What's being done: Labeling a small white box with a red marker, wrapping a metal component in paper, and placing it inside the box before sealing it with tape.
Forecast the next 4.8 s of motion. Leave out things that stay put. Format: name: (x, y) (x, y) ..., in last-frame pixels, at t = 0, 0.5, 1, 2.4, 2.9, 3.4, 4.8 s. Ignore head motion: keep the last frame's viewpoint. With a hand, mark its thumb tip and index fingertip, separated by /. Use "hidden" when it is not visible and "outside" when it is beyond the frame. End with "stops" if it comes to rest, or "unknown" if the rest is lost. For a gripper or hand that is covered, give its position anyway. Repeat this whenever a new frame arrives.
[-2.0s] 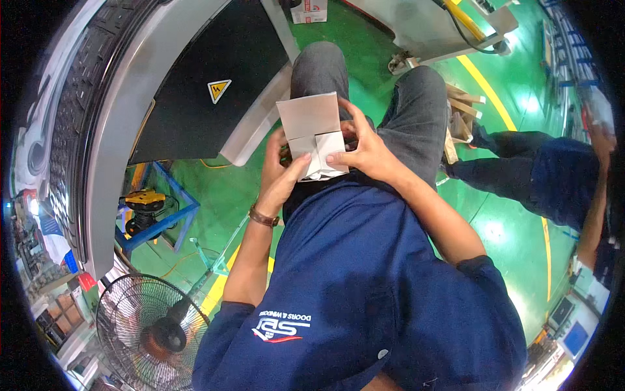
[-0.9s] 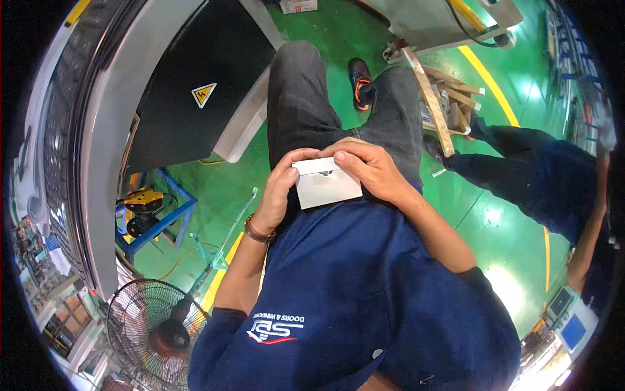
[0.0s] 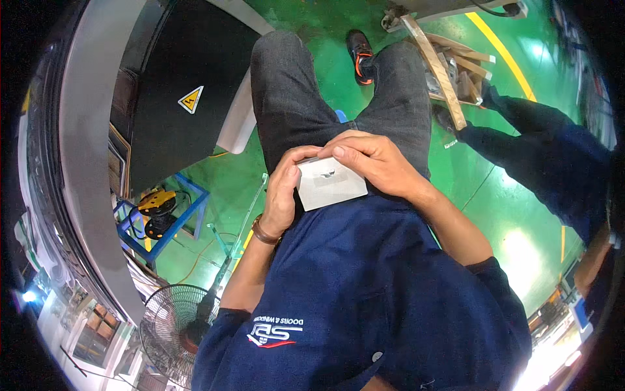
small white cardboard box: (330, 182) (331, 183) (285, 104) (279, 121) (339, 152) (381, 168) (380, 155)
red marker: hidden hidden hidden hidden (227, 32) (382, 124) (398, 160)
left hand: (296, 166)/(315, 151) (317, 184)/(322, 160) (294, 131)/(288, 112) (291, 137)/(273, 116) (342, 172)/(327, 130) (371, 156)/(367, 149) (370, 161)/(369, 162)
right hand: (336, 151)/(326, 157) (335, 180)/(324, 170) (386, 1)/outside unknown

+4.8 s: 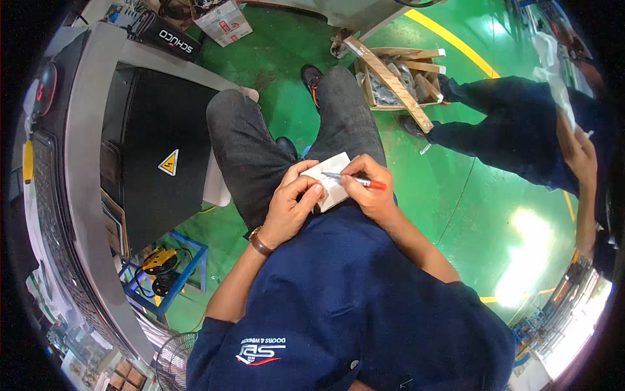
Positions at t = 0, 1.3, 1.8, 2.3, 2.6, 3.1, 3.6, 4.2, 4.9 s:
small white cardboard box: (329, 182) (333, 180) (336, 180) (332, 183) (328, 182) (335, 176) (332, 173) (327, 169) (326, 170)
red marker: (355, 181) (366, 166) (352, 166) (334, 169) (333, 167) (352, 96) hidden (40, 127) (40, 127)
left hand: (320, 189)/(321, 190) (319, 190)/(321, 190) (320, 191)/(322, 189) (318, 190)/(319, 190) (316, 188)/(318, 186) (333, 182)/(326, 173) (335, 183)/(333, 163) (332, 183)/(330, 164) (330, 185)/(328, 165)
right hand: (342, 178)/(346, 175) (356, 165)/(358, 158) (344, 166)/(345, 164) (326, 174)/(325, 172) (324, 173)/(323, 173) (337, 88)/(333, 87) unknown

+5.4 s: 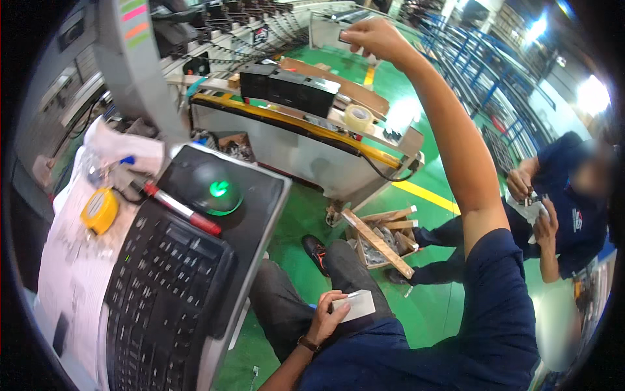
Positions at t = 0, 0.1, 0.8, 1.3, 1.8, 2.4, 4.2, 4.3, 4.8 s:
small white cardboard box: (354, 306) (360, 298) (371, 289) (388, 301) (405, 330) (405, 321) (395, 323) (395, 323) (395, 315)
roll of clear packing tape: (358, 118) (358, 118) (355, 121) (423, 254) (432, 288) (424, 293) (411, 349) (410, 349) (416, 341)
left hand: (349, 309)/(345, 296) (354, 302)/(350, 292) (362, 292)/(359, 289) (382, 304)/(376, 296) (392, 338)/(393, 326) (421, 293)/(421, 275) (389, 303)/(386, 298) (388, 303)/(385, 298) (395, 300)/(380, 296)
right hand: (340, 36)/(344, 39) (357, 63)/(362, 66) (355, 130)/(358, 123) (440, 255)/(431, 244) (446, 296)/(439, 284) (422, 313)/(424, 298) (417, 329)/(404, 337) (416, 328)/(403, 337) (423, 330)/(411, 333)

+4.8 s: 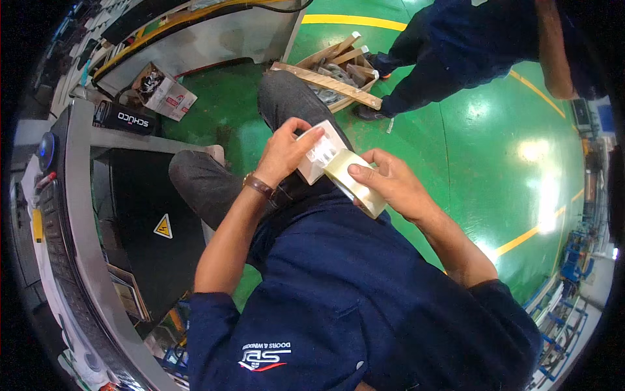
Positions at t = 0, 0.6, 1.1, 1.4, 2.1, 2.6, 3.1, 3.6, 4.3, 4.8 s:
small white cardboard box: (320, 152) (290, 135) (267, 137) (240, 131) outside hidden hidden (137, 365) (251, 98) (268, 103)
roll of clear packing tape: (356, 183) (331, 157) (313, 153) (323, 127) (417, 200) (368, 243) (392, 270) (385, 247) (288, 81) (294, 95)
left hand: (319, 131)/(307, 134) (275, 118)/(272, 117) (281, 140)/(249, 122) (250, 135)/(221, 112) unknown
right hand: (351, 163)/(351, 172) (317, 147)/(338, 142) (310, 154)/(306, 125) (315, 132)/(309, 106) (295, 296)/outside unknown

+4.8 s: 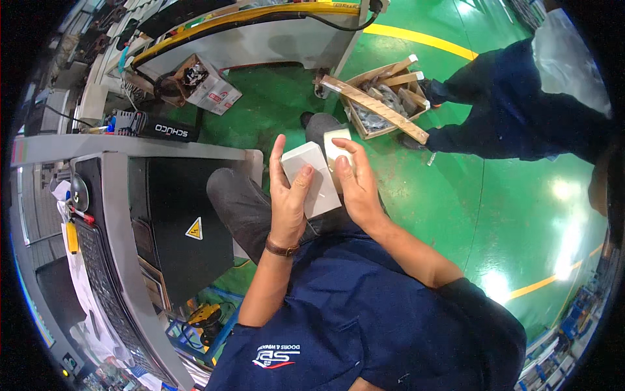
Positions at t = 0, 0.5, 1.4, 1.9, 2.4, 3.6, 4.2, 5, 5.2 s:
small white cardboard box: (311, 180) (323, 160) (387, 86) hidden hidden hidden hidden hidden hidden
small white cardboard box: outside outside outside outside outside (342, 140) (348, 214) (337, 234) (339, 239)
red marker: (82, 215) (82, 215) (82, 215) (82, 215) (82, 215) (82, 215) (93, 186) (205, 240) (280, 233)
roll of clear packing tape: (339, 156) (356, 161) (405, 167) (348, 190) (343, 198) stops
left hand: (310, 166)/(283, 138) (298, 142)/(292, 129) (368, 78)/(371, 85) (341, 163)/(337, 152) (331, 175)/(326, 162) (297, 181)/(296, 161) (299, 276)/(297, 237) (283, 271)/(289, 244) (293, 265)/(295, 240)
right hand: (329, 164)/(337, 141) (336, 174)/(349, 155) (404, 152)/(402, 148) (347, 226)/(328, 193) (356, 18)/outside (333, 181)/(339, 177) (78, 203)/(73, 179) (129, 203)/(141, 191) (285, 230)/(286, 224)

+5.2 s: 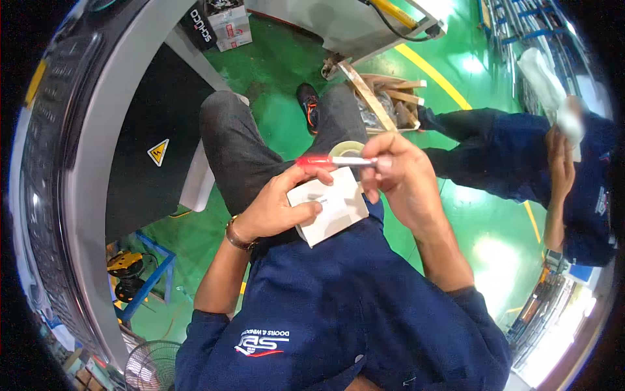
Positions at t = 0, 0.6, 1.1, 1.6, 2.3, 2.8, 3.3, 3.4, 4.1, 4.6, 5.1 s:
small white cardboard box: (328, 206) (326, 220) (319, 210) (316, 208) (318, 210) (318, 212) (317, 212) (317, 210) (328, 206) (335, 200) (332, 182)
red marker: (342, 161) (351, 163) (364, 196) (350, 205) (358, 205) (365, 206) (357, 201) (363, 202) (346, 144) (321, 156) hidden
left hand: (320, 209)/(329, 181) (325, 180)/(328, 179) (303, 168)/(314, 175) (296, 173)/(305, 178) (298, 175)/(308, 179) (297, 176)/(309, 180) (298, 176)/(309, 180) (299, 176)/(309, 179) (300, 186)/(305, 178) (297, 181)/(304, 175) (299, 184)/(311, 163)
right hand: (377, 153)/(365, 151) (346, 155)/(341, 164) (350, 189)/(360, 177) (332, 202)/(339, 194) (340, 198)/(347, 193) (344, 196)/(352, 193) (338, 197)/(346, 193) (342, 196)/(349, 192) (332, 148)/(329, 146) (297, 171)/(305, 166) unknown

